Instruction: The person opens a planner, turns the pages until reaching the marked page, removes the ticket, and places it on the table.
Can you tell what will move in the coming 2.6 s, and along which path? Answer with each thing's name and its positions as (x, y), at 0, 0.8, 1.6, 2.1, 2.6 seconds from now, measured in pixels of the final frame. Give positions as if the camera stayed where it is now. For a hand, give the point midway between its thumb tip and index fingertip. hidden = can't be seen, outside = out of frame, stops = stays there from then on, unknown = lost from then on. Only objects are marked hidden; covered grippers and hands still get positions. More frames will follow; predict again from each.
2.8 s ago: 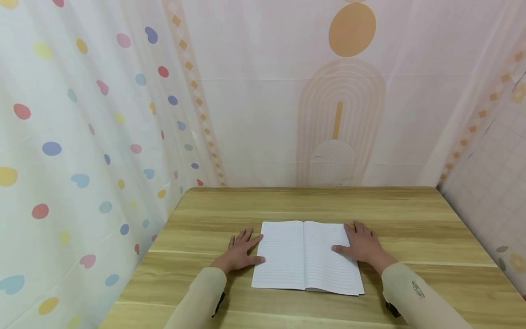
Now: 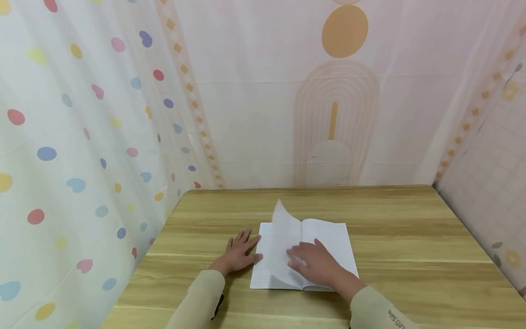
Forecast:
right hand: (277, 252) (305, 247) (325, 235) (322, 237) unknown

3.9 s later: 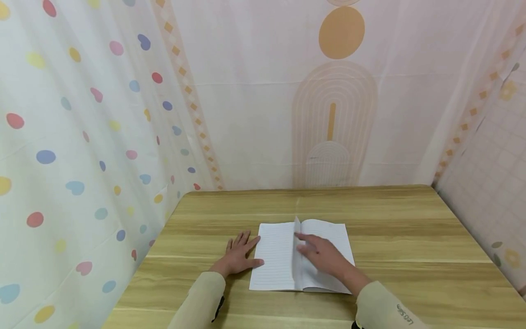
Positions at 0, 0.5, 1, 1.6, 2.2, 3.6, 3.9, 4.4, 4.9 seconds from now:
right hand: (284, 238) (277, 269) (297, 246) (323, 236) (323, 236) (323, 228) (313, 221) (280, 246) (278, 265)

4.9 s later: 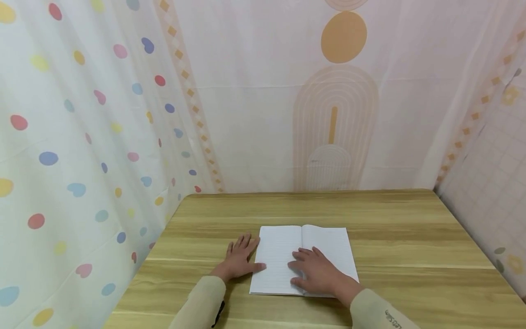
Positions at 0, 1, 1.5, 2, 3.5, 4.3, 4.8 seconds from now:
right hand: (279, 268) (324, 240) (322, 241) (321, 241) (277, 270) (297, 252) (315, 239)

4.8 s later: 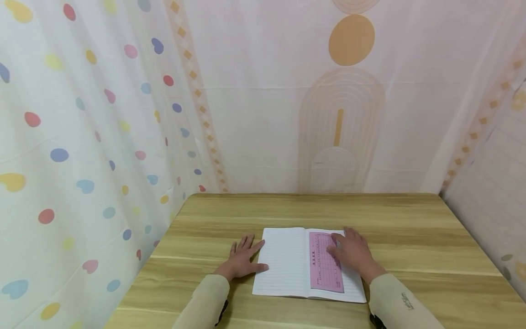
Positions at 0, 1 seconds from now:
pink paper ticket: (325, 261) (344, 260)
right hand: (318, 241) (334, 239)

